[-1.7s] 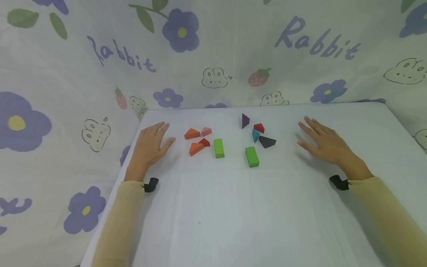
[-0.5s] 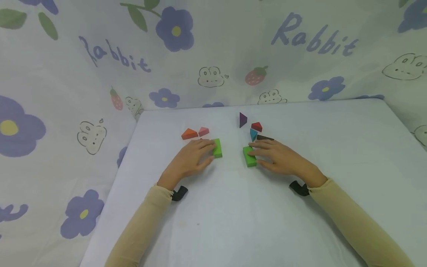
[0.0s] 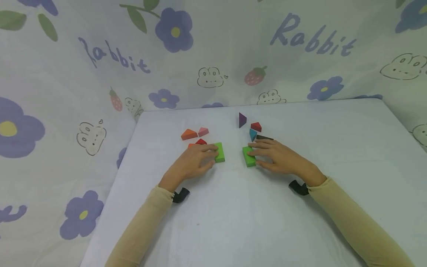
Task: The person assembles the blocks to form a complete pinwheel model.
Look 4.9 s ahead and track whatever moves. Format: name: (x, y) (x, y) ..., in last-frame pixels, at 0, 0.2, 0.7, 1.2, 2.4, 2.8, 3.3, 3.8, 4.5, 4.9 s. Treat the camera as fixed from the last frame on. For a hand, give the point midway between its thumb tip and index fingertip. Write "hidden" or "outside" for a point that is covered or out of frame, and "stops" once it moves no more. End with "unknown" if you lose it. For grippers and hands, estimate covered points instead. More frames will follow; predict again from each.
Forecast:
green rectangular block: (220, 152) (222, 157) (225, 166) (225, 165) hidden (225, 165) stops
green rectangular block: (249, 156) (249, 156) (249, 156) (249, 156) (243, 149) (226, 144) (222, 147) (223, 148) stops
left hand: (212, 159) (214, 163) (217, 173) (219, 169) (239, 160) (222, 155) (218, 160) (221, 164) stops
right hand: (249, 160) (250, 159) (250, 159) (252, 153) (266, 143) stops

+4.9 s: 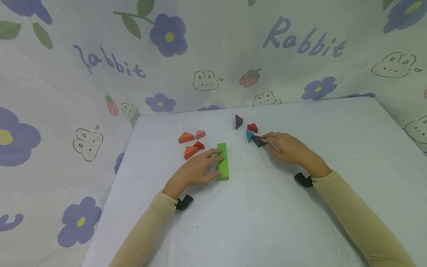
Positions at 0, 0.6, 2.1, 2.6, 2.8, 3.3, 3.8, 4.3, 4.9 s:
small blue triangular block: (249, 135) (249, 135) (229, 139) (221, 139) stops
right hand: (262, 145) (253, 139) (230, 144) (222, 145) (222, 146) (222, 147) (222, 148) (236, 140) (259, 145)

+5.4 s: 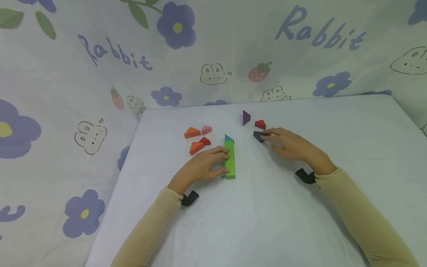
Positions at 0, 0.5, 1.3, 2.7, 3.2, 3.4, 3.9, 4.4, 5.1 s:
dark gray triangular block: (260, 136) (254, 136) (238, 134) (232, 137) stops
small red triangular block: (260, 124) (260, 124) (260, 124) (260, 124) (260, 124) (260, 124) (260, 124) (259, 126) (251, 129)
right hand: (264, 142) (258, 143) (243, 140) (236, 144) (235, 145) (234, 144) (254, 128) (259, 129) (252, 132)

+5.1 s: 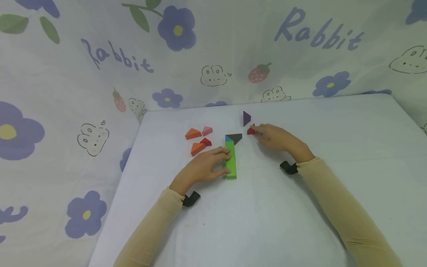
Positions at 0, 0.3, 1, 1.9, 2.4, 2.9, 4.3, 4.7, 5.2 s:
small red triangular block: (252, 130) (251, 130) (245, 131) (230, 132) stops
right hand: (253, 132) (254, 131) (248, 134) (234, 134) (234, 135) (233, 136) (244, 126) stops

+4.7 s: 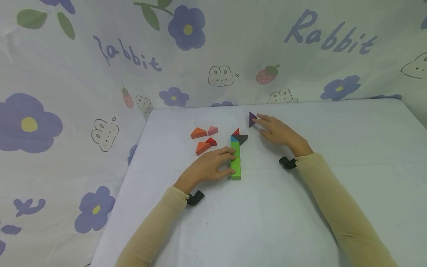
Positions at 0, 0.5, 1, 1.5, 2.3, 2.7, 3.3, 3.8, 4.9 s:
purple triangular block: (252, 119) (252, 118) (252, 119) (252, 118) (248, 119) (238, 122) (233, 128) stops
right hand: (254, 126) (253, 126) (252, 119) (251, 117) (248, 118) (239, 120) (232, 127) stops

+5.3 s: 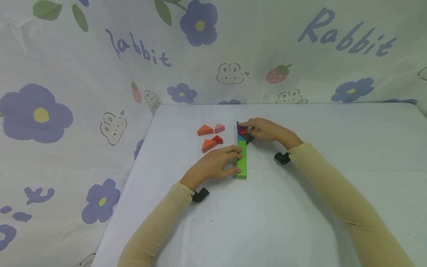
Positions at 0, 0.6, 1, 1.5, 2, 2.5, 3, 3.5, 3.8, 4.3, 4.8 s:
small pink triangular block: (220, 128) (220, 128) (220, 128) (220, 129) (220, 129) (220, 128) (224, 129) (229, 131) (230, 132) stops
left hand: (238, 166) (236, 161) (218, 133) (211, 128) (212, 131) (212, 132) (215, 132) (221, 133) (222, 134) (224, 133) (226, 134)
right hand: (241, 128) (244, 130) (249, 141) (238, 176) stops

